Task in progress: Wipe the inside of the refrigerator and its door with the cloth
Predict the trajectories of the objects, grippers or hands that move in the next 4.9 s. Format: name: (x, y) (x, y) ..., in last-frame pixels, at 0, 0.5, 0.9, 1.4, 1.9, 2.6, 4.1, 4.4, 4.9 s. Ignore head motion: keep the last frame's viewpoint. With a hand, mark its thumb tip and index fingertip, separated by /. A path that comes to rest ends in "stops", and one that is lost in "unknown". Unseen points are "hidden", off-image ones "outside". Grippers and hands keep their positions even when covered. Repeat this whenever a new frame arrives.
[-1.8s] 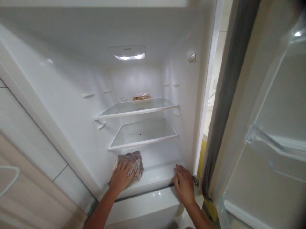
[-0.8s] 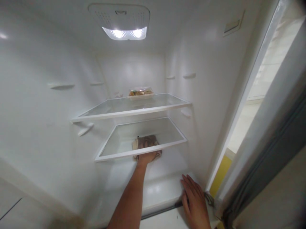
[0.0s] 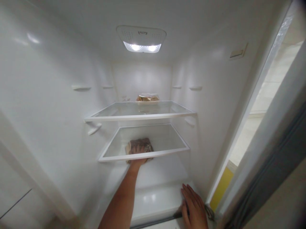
brown patterned cloth: (140, 149) (134, 149) (165, 149) (147, 162) (131, 168) (174, 181) (177, 185) (176, 186) (175, 181)
left hand: (147, 154)/(143, 147) (143, 151)/(139, 146) (172, 153)/(170, 147) (154, 169)/(151, 158) (142, 173)/(139, 163) (189, 201)/(186, 183) (170, 200)/(174, 186) (161, 211)/(162, 189) (180, 177)/(179, 169)
right hand: (184, 203)/(180, 190) (184, 202)/(179, 191) (184, 202)/(178, 190) (184, 202)/(178, 191) (183, 204)/(179, 192) (188, 206)/(188, 191) (179, 195)/(178, 179) (178, 198)/(175, 184) (191, 194)/(188, 177)

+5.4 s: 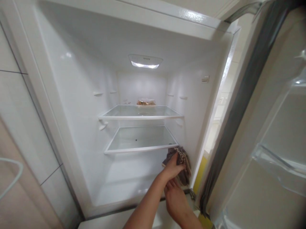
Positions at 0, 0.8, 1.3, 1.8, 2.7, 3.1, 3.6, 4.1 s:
brown patterned cloth: (178, 164) hidden hidden (170, 147) (181, 167) (170, 150) (164, 137) hidden
left hand: (187, 166)/(184, 153) (126, 187)/(127, 178) (125, 187)/(128, 174) (126, 182)/(127, 173) stops

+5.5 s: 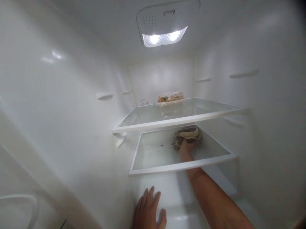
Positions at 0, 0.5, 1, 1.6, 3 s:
brown patterned cloth: (187, 138) (160, 142) (189, 137) (153, 145) (145, 170)
left hand: (158, 211)/(160, 194) (159, 214)/(160, 194) (159, 214)/(160, 194) (159, 215)/(159, 194) (160, 213)/(162, 200)
right hand: (180, 133)/(184, 132) (159, 146)/(160, 139) (188, 137)/(192, 133) (155, 148)/(152, 146) (142, 173)/(140, 169)

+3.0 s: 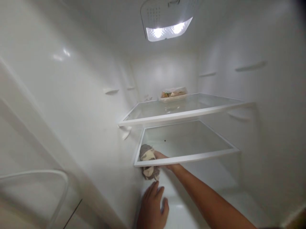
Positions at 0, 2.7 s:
right hand: (146, 164)/(144, 161) (215, 193)/(208, 180)

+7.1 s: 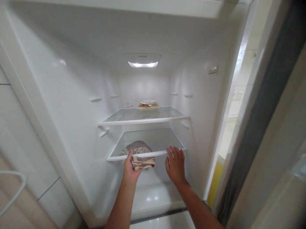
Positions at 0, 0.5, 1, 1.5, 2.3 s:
brown patterned cloth: (140, 155) (123, 162) (164, 148) (152, 144) (137, 138)
left hand: (134, 151)/(138, 148) (123, 167)/(118, 157) (157, 150)/(157, 145) unknown
right hand: (169, 158)/(167, 150) (174, 162)/(168, 151) (176, 165)/(169, 151) (176, 166)/(170, 151) (174, 162)/(170, 151)

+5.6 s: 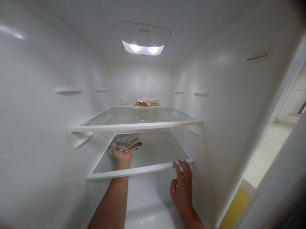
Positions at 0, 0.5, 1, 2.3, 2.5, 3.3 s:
brown patterned cloth: hidden (170, 146) (146, 159) (141, 206) (98, 207) (116, 158)
right hand: (179, 180)/(173, 164) (182, 184)/(175, 164) (182, 183)/(175, 164) (186, 183)/(173, 164) (185, 183)/(173, 164) (183, 185)/(173, 164)

